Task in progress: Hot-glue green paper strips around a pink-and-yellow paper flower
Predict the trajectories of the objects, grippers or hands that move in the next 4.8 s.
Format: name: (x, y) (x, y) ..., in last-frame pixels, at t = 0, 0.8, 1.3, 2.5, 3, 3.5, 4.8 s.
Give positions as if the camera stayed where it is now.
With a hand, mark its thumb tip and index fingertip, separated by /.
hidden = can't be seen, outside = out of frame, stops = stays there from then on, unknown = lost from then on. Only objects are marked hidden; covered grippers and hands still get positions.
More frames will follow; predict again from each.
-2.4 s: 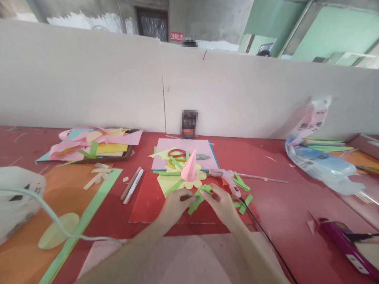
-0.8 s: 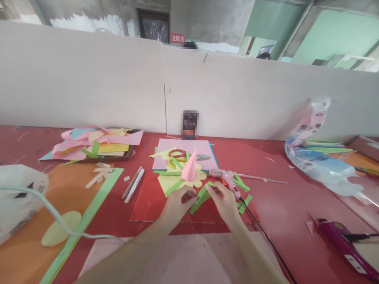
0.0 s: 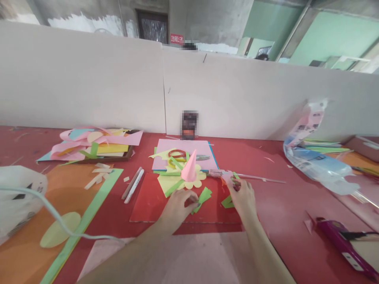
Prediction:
pink hot glue gun: (227, 177) (224, 173) (216, 180) (215, 180) (214, 180) (224, 175) (224, 179)
green paper strip: (200, 199) (198, 195) (199, 194) (199, 194) (199, 194) (201, 195) (189, 195)
left hand: (199, 204)/(198, 205) (195, 202)/(199, 205) (196, 203)/(200, 207) (196, 203)/(201, 206) (196, 203)/(201, 206) (197, 204)/(202, 206) (184, 197)/(187, 194)
right hand: (229, 180)/(234, 180) (228, 181)/(227, 179) (213, 189)/(221, 187) (215, 189)/(220, 185) (214, 190)/(220, 185) (221, 183)/(228, 182) (222, 185)/(228, 185)

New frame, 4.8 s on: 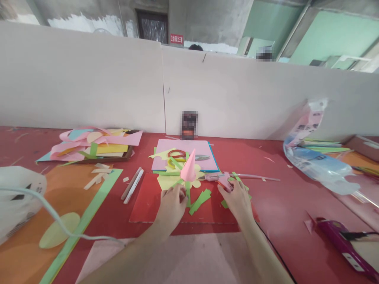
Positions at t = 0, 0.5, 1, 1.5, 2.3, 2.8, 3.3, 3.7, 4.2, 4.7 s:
left hand: (183, 197)/(186, 194) (185, 196)/(187, 188) (186, 192)/(189, 190) (186, 192)/(188, 187) stops

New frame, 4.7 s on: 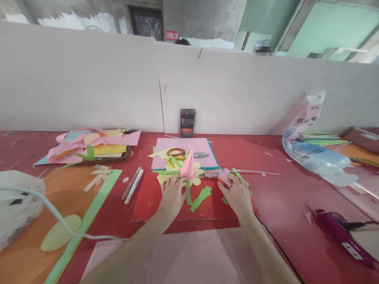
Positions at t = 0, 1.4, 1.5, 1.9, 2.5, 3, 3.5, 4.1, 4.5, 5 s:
pink hot glue gun: (223, 176) (231, 171) stops
green paper strip: (188, 194) (189, 194) (189, 194) (188, 193) (198, 180) (206, 171) stops
green paper strip: hidden hidden hidden hidden hidden hidden hidden hidden (198, 194) (211, 203)
left hand: (187, 190)/(188, 182) (188, 188)/(188, 183) (187, 185)/(188, 184) (188, 154)/(190, 153) (189, 145)/(193, 144) (189, 152)/(194, 152) (193, 151)/(193, 147) (192, 206)/(192, 202) (189, 204)/(188, 207) (195, 202)/(197, 207)
right hand: (221, 183)/(228, 180) (228, 177)/(234, 175) (231, 177)/(238, 175) (231, 177)/(237, 174) (229, 178)/(235, 176) (228, 178)/(235, 178) (228, 178)/(235, 176) stops

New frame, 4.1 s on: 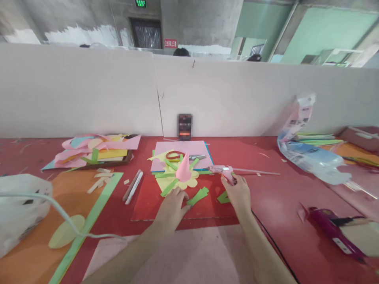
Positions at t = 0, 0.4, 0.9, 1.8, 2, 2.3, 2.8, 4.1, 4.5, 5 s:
pink hot glue gun: (226, 173) (226, 172) (225, 172) (225, 172) (225, 172) (219, 173) (210, 179) stops
green paper strip: (197, 197) (194, 195) (198, 194) (198, 193) (196, 199) (196, 210) stops
green paper strip: hidden (194, 195) (207, 203) (203, 201) stops
left hand: (189, 206)/(188, 202) (186, 204)/(185, 206) (191, 201)/(193, 206) (190, 206)/(191, 211) (187, 207)/(192, 198) (173, 185)/(173, 177) (174, 196)/(181, 186) (174, 197)/(185, 190) stops
right hand: (224, 178)/(230, 175) (224, 177)/(230, 174) (223, 177)/(230, 174) (222, 178)/(229, 174) (222, 178)/(229, 175) (218, 179)/(225, 175) (208, 186)/(216, 180) stops

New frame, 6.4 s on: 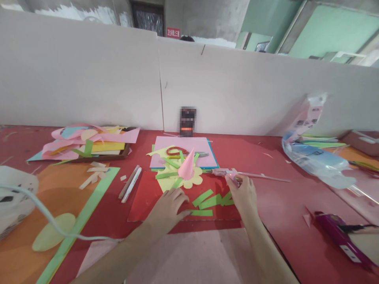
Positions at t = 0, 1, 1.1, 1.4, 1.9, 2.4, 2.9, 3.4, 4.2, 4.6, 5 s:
green paper strip: (201, 213) (191, 189) (188, 189) (186, 182) (189, 188) (192, 190) (188, 190) stops
left hand: (191, 211)/(189, 204) (186, 198)/(178, 199) (184, 196)/(177, 198) (181, 193)/(173, 197) (183, 198)/(177, 199) (185, 201)/(189, 199) (188, 204)/(192, 204) (187, 201)/(192, 201) (184, 197)/(187, 183) (187, 202)/(190, 184) (187, 200)/(188, 184)
right hand: (228, 178)/(235, 177) (216, 180)/(213, 180) (206, 180)/(203, 182) (205, 177)/(200, 187) (191, 185)/(191, 192) (194, 183)/(194, 186) (190, 184)/(193, 182) (190, 183)/(193, 187) (193, 182)/(195, 185) (198, 180)/(195, 182) (198, 180)/(194, 183)

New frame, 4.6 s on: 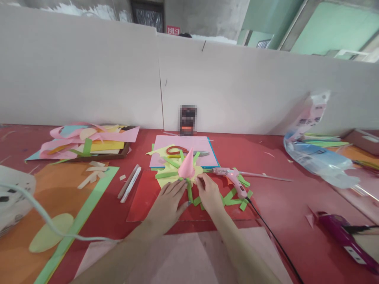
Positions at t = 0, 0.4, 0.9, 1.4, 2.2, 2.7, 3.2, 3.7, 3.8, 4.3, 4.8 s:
left hand: (188, 202)/(190, 184) (187, 200)/(189, 183) (188, 200)/(190, 184) (188, 203)/(191, 189) (190, 204)/(192, 193) stops
right hand: (199, 179)/(195, 181) (198, 180)/(195, 182) (198, 178)/(195, 185) stops

